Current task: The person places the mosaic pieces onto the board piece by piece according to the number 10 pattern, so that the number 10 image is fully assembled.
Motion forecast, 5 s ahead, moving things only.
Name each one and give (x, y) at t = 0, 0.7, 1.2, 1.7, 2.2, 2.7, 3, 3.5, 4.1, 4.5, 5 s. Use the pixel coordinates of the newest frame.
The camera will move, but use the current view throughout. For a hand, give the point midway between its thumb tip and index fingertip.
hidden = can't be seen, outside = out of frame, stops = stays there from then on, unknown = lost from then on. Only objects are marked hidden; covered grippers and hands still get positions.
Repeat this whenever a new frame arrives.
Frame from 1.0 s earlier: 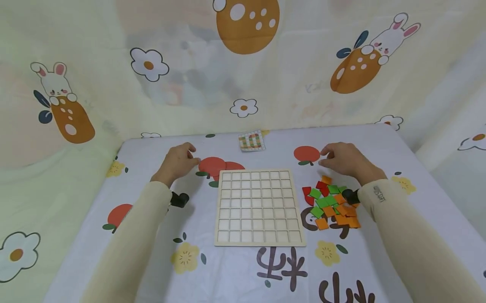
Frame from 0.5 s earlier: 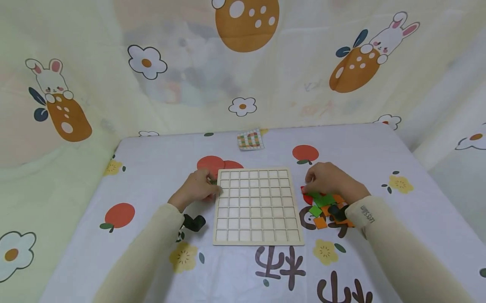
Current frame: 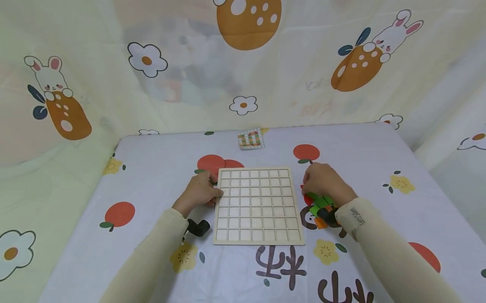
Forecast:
red quarter-circle tile: (303, 188) (295, 180) (297, 181) (279, 178) (275, 180) stops
right hand: (309, 188) (305, 183) (304, 181) (286, 177) (284, 179) (284, 180) (283, 179) (312, 172) (323, 181) (329, 177) (329, 176)

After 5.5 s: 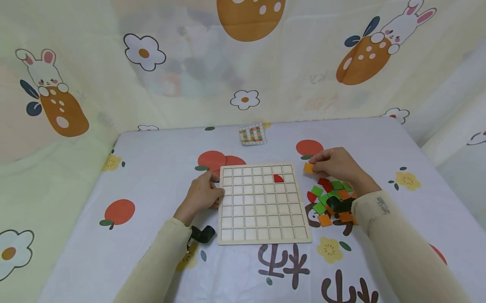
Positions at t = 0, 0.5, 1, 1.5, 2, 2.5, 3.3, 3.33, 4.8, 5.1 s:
orange square tile: (308, 168) (282, 170) (271, 176) (270, 178) stops
red quarter-circle tile: (323, 182) (323, 182) (323, 182) (323, 182) (323, 182) (323, 182) (323, 182) (323, 182) (311, 177) (303, 176)
right hand: (315, 165) (291, 166) (280, 171) (277, 173) (276, 174) (276, 172) (322, 174) (323, 175) (316, 175) (307, 171)

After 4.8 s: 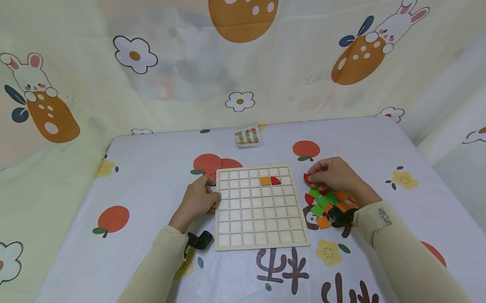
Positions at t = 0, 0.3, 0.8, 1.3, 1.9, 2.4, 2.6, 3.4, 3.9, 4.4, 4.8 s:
red quarter-circle tile: (308, 178) (300, 178) (285, 177) (274, 181) (262, 180) (257, 179) stops
right hand: (312, 177) (304, 172) (290, 173) (281, 175) (269, 174) (265, 173) (264, 175) (264, 176) (263, 178) (276, 173) (308, 180)

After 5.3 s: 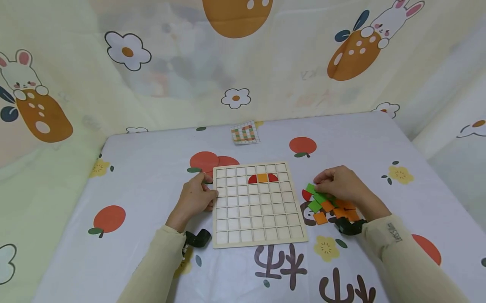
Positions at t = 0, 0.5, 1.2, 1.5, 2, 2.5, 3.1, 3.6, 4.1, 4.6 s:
green square tile: (311, 189) (311, 188) (307, 190) (307, 191) (289, 184) (277, 185) stops
right hand: (319, 184) (317, 186) (312, 187) (311, 186) (297, 179) (285, 180) (283, 182) (283, 182) (289, 179) (329, 173)

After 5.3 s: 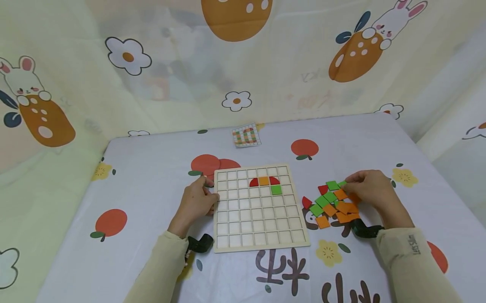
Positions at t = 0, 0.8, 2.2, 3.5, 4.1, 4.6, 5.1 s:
green square tile: (342, 184) (338, 181) (260, 187) (254, 191) stops
right hand: (348, 184) (343, 175) (269, 181) (264, 187) (282, 178) (342, 180) (357, 196)

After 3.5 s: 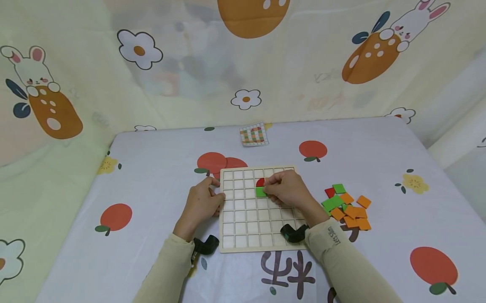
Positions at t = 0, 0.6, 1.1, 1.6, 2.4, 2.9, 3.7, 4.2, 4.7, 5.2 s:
orange square tile: (364, 201) (364, 201) (364, 201) (362, 202) (353, 191) (315, 193) (289, 199) (286, 201) stops
right hand: (271, 188) (290, 180) (351, 184) (366, 200) (359, 186) (323, 187) (296, 193) (295, 195) (294, 195) (314, 186)

